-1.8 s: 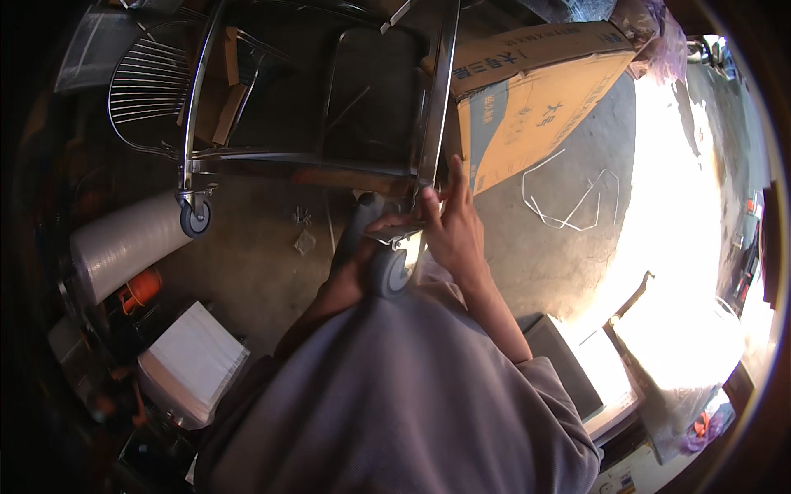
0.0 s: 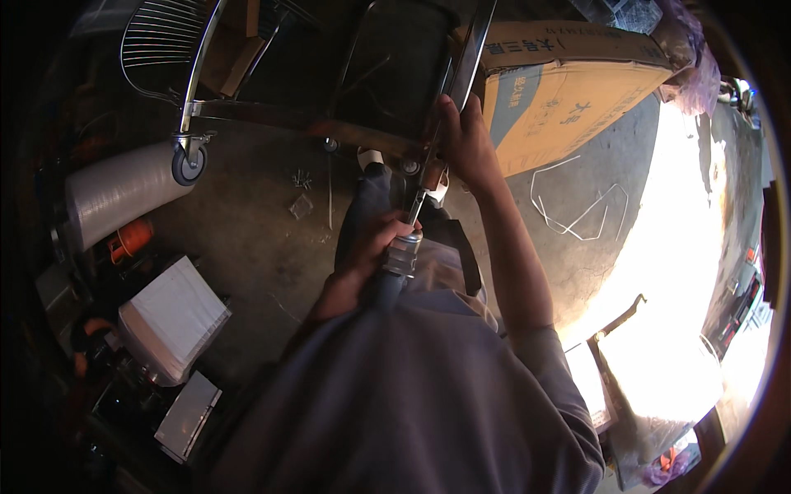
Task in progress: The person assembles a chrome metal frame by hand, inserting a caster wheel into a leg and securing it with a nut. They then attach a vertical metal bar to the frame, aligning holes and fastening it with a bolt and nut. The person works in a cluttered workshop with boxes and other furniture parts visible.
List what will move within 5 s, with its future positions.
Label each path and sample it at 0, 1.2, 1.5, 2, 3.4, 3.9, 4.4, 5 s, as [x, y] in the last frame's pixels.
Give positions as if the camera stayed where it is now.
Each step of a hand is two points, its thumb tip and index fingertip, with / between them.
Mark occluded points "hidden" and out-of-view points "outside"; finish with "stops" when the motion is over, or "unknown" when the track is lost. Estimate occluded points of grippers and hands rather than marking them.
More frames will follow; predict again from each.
gray swivel caster wheel: [397, 262] [421, 291] [424, 284] [449, 281] [434, 272] [400, 273] stops
chrome metal cart frame: [328, 80] [341, 77] [341, 77] [341, 77] [339, 77] [346, 62] stops
small silver bolt: hidden hidden hidden hidden [384, 187] [381, 196] [379, 206] [385, 198]
left hand: [405, 224]/[416, 228] [419, 262]/[425, 249] [411, 241]/[419, 225] [418, 201]/[405, 186] [419, 185]/[420, 186] [415, 192]/[417, 185] [410, 224]/[406, 221] [418, 207]/[413, 210]
right hand: [443, 98]/[454, 102] [422, 276]/[412, 237] [422, 270]/[405, 234] [461, 262]/[437, 233] [448, 235]/[430, 228] [418, 233]/[403, 229] [433, 228]/[413, 214] [427, 228]/[410, 217]

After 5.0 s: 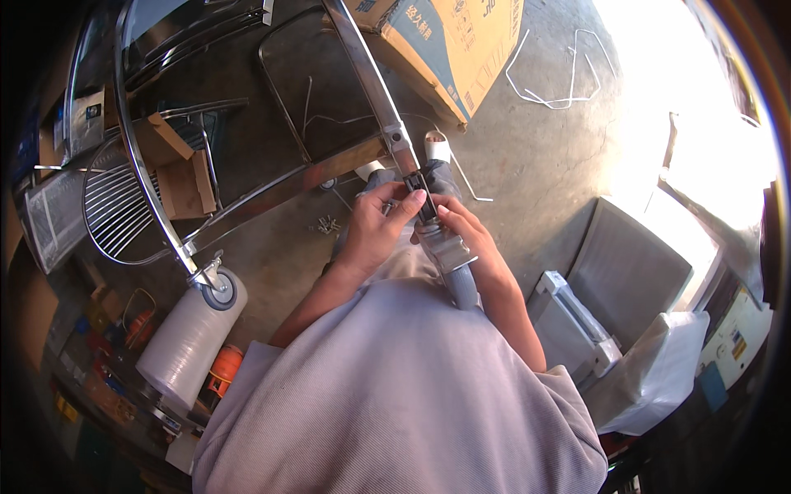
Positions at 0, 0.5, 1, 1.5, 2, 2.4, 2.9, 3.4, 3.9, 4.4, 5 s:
gray swivel caster wheel: [449, 254] [443, 252] [442, 254] [432, 254] [437, 253] [456, 248] [463, 231] [442, 226] [435, 220] [430, 217] [431, 214]
small silver bolt: [388, 206] [383, 203] [373, 195] [361, 186] [347, 175] [397, 205] [395, 205] [395, 203] [395, 206] hidden hidden
left hand: [420, 194]/[421, 197] [418, 197]/[417, 198] [377, 86]/[333, 72] [396, 68]/[376, 84] [385, 152]/[364, 164] [426, 193]/[429, 195] [426, 186]/[432, 190] [424, 186]/[431, 192] [426, 192]/[427, 192] [425, 193]/[424, 198] [379, 149]/[371, 158]
right hand: [442, 205]/[422, 205] [431, 201]/[422, 208] [432, 202]/[426, 210] [428, 199]/[425, 202] [431, 200]/[425, 204] [446, 187]/[427, 184] [483, 178]/[438, 195] [452, 225]/[471, 175] [414, 234]/[440, 180] [410, 217]/[433, 183] [412, 209]/[433, 187]

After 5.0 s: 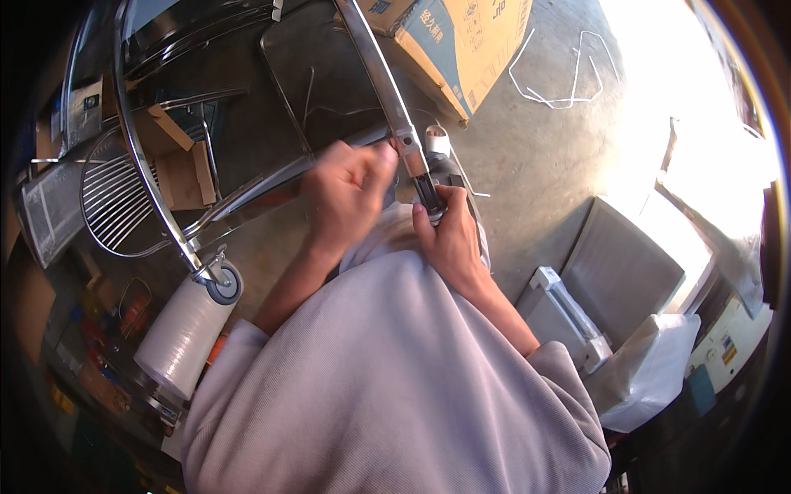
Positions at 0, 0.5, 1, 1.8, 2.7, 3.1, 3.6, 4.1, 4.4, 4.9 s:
gray swivel caster wheel: [435, 216] [434, 214] [428, 210] [429, 199] [428, 187] [428, 179] [427, 186] [429, 193] [428, 200] [427, 208]
chrome metal cart frame: [262, 127] [261, 118] [260, 112] [255, 110] [257, 108] [263, 122] [270, 123] [265, 124] stops
left hand: [390, 155]/[380, 162] [407, 108]/[396, 100] [405, 125]/[400, 109] [407, 123]/[401, 119] [406, 123]/[400, 115] [404, 122]/[399, 112] [405, 117]/[401, 110] [405, 122]/[399, 105] stops
right hand: [417, 211]/[438, 190] [416, 207]/[436, 189] [410, 204]/[431, 186] [407, 194]/[444, 166] [406, 188]/[440, 156] [403, 177]/[435, 145] [402, 180]/[431, 160] [407, 189]/[435, 158] [408, 194]/[437, 163] [409, 202]/[439, 172]

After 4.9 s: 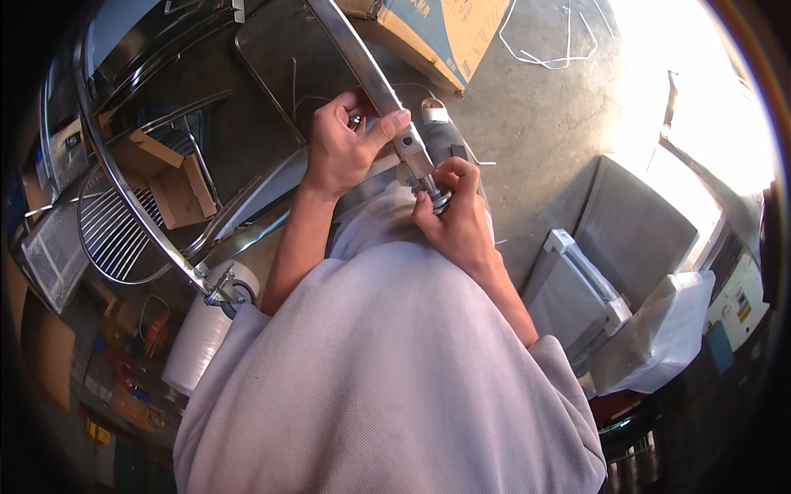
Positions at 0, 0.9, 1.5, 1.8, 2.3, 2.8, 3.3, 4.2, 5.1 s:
small silver bolt: [355, 121] [355, 116] [355, 122] [354, 115] [354, 116] [338, 113] [387, 194] [387, 189] [386, 196]
left hand: [403, 116]/[395, 100] [403, 110]/[392, 92] [403, 117]/[391, 96] [403, 111]/[391, 91] [402, 112]/[390, 90] [387, 87]/[369, 81] [425, 177]/[419, 174] [426, 182]/[424, 178] [424, 180]/[429, 179]
right hand: [418, 197]/[447, 161] [416, 187]/[436, 170] [400, 210]/[443, 165] [397, 200]/[444, 151] [419, 196]/[441, 165] [416, 193]/[439, 161] [411, 212]/[453, 151] [422, 208]/[439, 159] [413, 197]/[442, 143]

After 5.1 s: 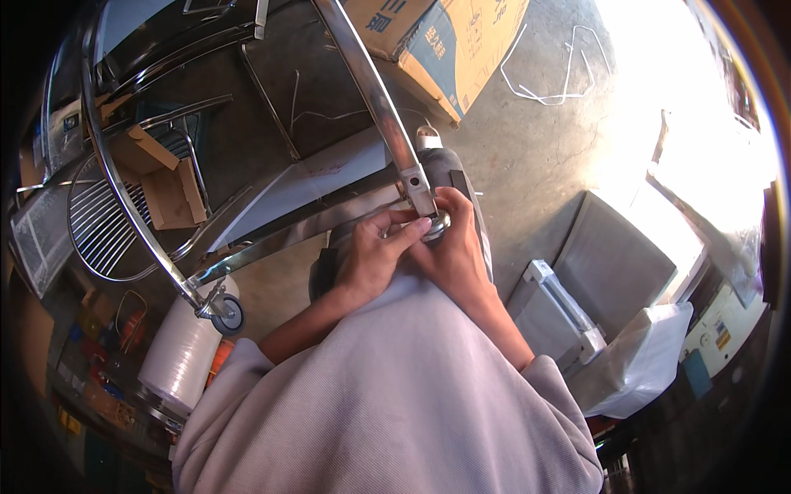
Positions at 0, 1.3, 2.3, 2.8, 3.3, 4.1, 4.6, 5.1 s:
chrome metal cart frame: [253, 154] [252, 157] [248, 156] [250, 158] [236, 162] stops
small silver bolt: [384, 233] [387, 231] [386, 229] [387, 231] [409, 218] [457, 191] [429, 183] [419, 180]
left hand: [422, 223]/[425, 220] [423, 217]/[424, 204] [423, 213]/[424, 202] [421, 215]/[423, 200] [365, 257]/[384, 208] [385, 197]/[380, 167] [419, 197]/[412, 169] [418, 192]/[415, 167]
right hand: [410, 236]/[442, 189] [406, 231]/[442, 181] [406, 225]/[440, 175] [412, 227]/[445, 167] [419, 253]/[452, 186] [454, 199]/[462, 181] [437, 194]/[441, 174] [432, 200]/[426, 174]

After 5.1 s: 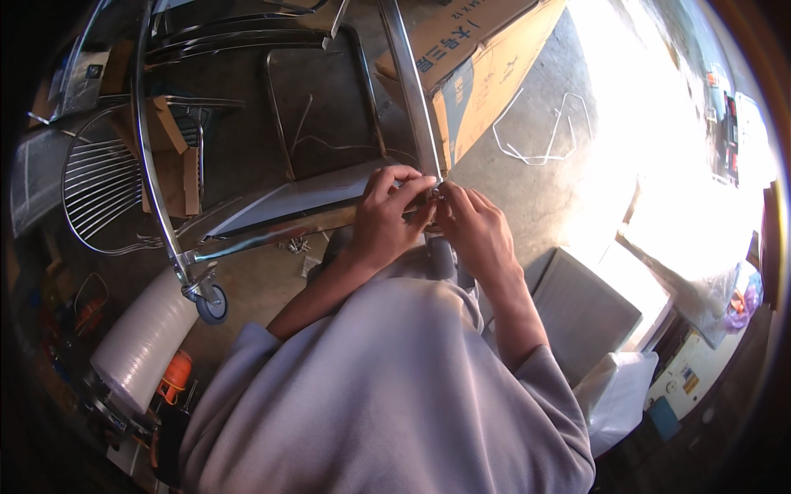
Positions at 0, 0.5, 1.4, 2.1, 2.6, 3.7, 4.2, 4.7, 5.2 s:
small silver bolt: [435, 193] [442, 190] hidden hidden hidden hidden hidden [444, 173] [446, 172]
left hand: [430, 205]/[433, 182] [436, 201]/[441, 185] [439, 198]/[437, 187] [444, 198]/[438, 187] [441, 195]/[441, 182] [455, 153]/[447, 140] [448, 136]/[438, 123] [443, 177]/[438, 167] [444, 179]/[438, 166]
right hand: [443, 210]/[443, 187] [450, 208]/[448, 194] [453, 216]/[451, 199] [446, 208]/[451, 195] [438, 196]/[448, 184] outside [463, 119]/[460, 116] [457, 179]/[447, 165] [467, 178]/[456, 173]

